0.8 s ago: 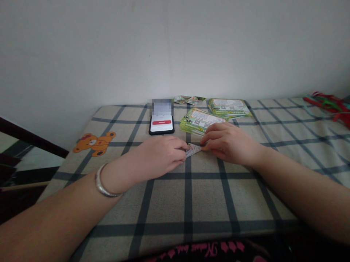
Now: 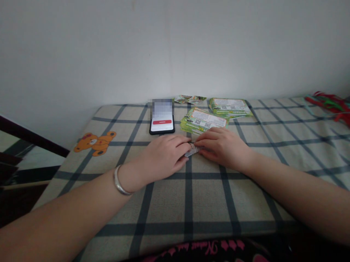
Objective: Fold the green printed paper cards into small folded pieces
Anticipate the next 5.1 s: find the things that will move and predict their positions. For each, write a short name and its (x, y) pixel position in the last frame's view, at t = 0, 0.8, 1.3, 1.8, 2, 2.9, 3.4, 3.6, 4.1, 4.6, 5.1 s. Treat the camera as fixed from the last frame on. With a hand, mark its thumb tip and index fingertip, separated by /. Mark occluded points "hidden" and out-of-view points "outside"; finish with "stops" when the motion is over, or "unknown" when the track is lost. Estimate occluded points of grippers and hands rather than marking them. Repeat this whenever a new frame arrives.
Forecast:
left hand: (186, 157)/(190, 150) (187, 149)/(186, 149) (186, 146)/(187, 142) (186, 146)/(193, 141) (189, 146)/(194, 140) (189, 150)/(193, 141) (188, 150)/(191, 140) (189, 150)/(191, 141) (186, 152)/(190, 144) (185, 154)/(190, 150) (184, 154)/(188, 152)

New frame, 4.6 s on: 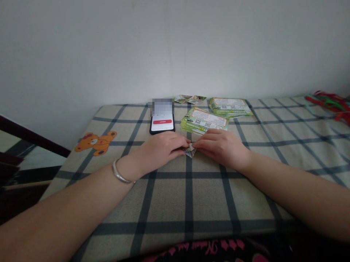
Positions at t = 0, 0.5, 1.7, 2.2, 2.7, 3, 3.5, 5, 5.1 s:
small folded green printed card: (190, 151) (190, 151) (191, 148) (191, 147) (193, 145) (191, 142) (193, 144) stops
left hand: (185, 153)/(190, 149) (185, 153)/(188, 152) (187, 150)/(184, 150) (189, 151)/(189, 151) (191, 150)/(187, 150) stops
right hand: (198, 149)/(193, 149) (198, 149)/(194, 148) (195, 150)/(193, 149) (199, 148)/(196, 150) (198, 144)/(198, 146) (198, 142)/(197, 143) (199, 145)/(199, 148) (197, 148)/(197, 149) (197, 148)/(196, 150)

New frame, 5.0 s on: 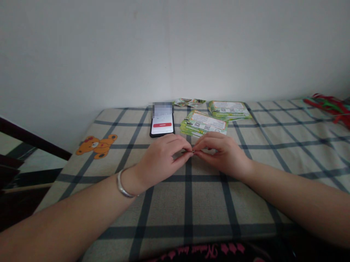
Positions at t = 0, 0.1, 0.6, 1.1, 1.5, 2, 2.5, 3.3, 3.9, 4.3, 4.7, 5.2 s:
small folded green printed card: (193, 151) (193, 151) (191, 148) (191, 145) (192, 144) (193, 146) (195, 145) (196, 149) (197, 153) (196, 157) (195, 158) (196, 154)
left hand: (191, 153)/(190, 152) (190, 153)/(190, 153) (184, 152)/(187, 153) (181, 148)/(185, 149) (186, 148)/(190, 149) (183, 148)/(184, 149) (187, 150)/(191, 149) (186, 151)/(191, 153) (188, 152)/(193, 155) (187, 154)/(192, 157) (188, 157)/(191, 158) (186, 157)/(189, 158)
right hand: (196, 152)/(195, 154) (196, 153)/(195, 154) (198, 154)/(197, 155) (202, 152)/(199, 151) (198, 148)/(202, 150) (203, 149)/(203, 149) (199, 150)/(196, 144) (200, 150)/(201, 152) (201, 154)/(199, 154) (201, 154)/(198, 156) (197, 155)/(199, 157) (205, 155)/(205, 156)

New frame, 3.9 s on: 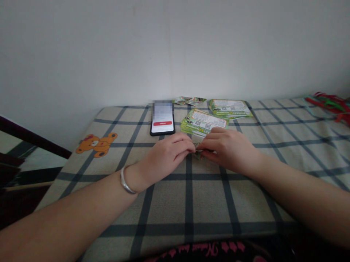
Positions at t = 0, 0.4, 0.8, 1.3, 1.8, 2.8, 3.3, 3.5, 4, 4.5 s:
left hand: (189, 150)/(194, 153) (188, 152)/(193, 155) (189, 155)/(191, 156) (187, 155)/(190, 156) (184, 153)/(185, 152) (189, 153)/(181, 155) (188, 152)/(179, 153) (189, 152)/(179, 153) (191, 154)/(180, 152) (189, 154)/(180, 150)
right hand: (202, 152)/(200, 152) (201, 152)/(199, 154) (198, 153)/(199, 155) (206, 153)/(206, 154) (205, 149)/(205, 149) (196, 154)/(201, 153) (193, 153)/(199, 152) stops

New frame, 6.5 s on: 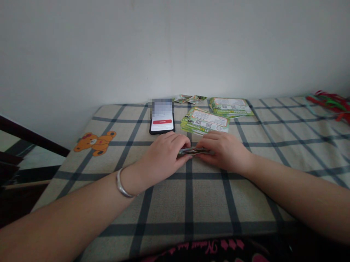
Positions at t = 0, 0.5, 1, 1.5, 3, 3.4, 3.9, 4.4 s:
small folded green printed card: (193, 151) (194, 152) (193, 148) (193, 143) (192, 132) (190, 127) (192, 98) (185, 95)
left hand: (190, 155)/(188, 148) (191, 153)/(184, 157) (188, 150)/(182, 153) (185, 146)/(185, 145) (182, 139)/(181, 136) (178, 138)/(178, 125) (180, 146)/(185, 143) (181, 148)/(185, 147)
right hand: (197, 155)/(199, 152) (198, 154)/(202, 157) (201, 150)/(198, 151) (204, 144)/(197, 147) (210, 132)/(203, 131) (210, 129)/(208, 130) (200, 104)/(202, 107) (195, 97)/(197, 101)

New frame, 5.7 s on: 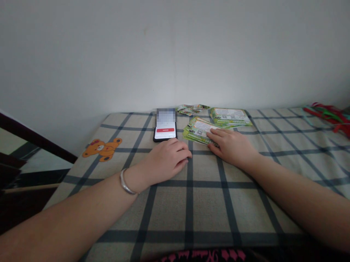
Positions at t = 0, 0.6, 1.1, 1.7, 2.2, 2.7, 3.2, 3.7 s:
flat green printed card: (207, 131) (207, 133) (203, 147) (203, 149) (203, 151) (201, 158) (202, 168) (204, 170)
left hand: (187, 160)/(190, 159) (185, 155)/(188, 153) (191, 162)/(194, 154) (190, 162)/(193, 157) (189, 160)/(192, 156) (188, 158)/(191, 152) (196, 169)/(197, 161) (195, 165)/(197, 156)
right hand: (210, 143)/(207, 134) (211, 146)/(215, 149) (203, 163)/(207, 163) (219, 160)/(214, 158) (222, 157)/(217, 159) (216, 171)/(212, 175) (209, 179)/(206, 180) (202, 167)/(202, 166)

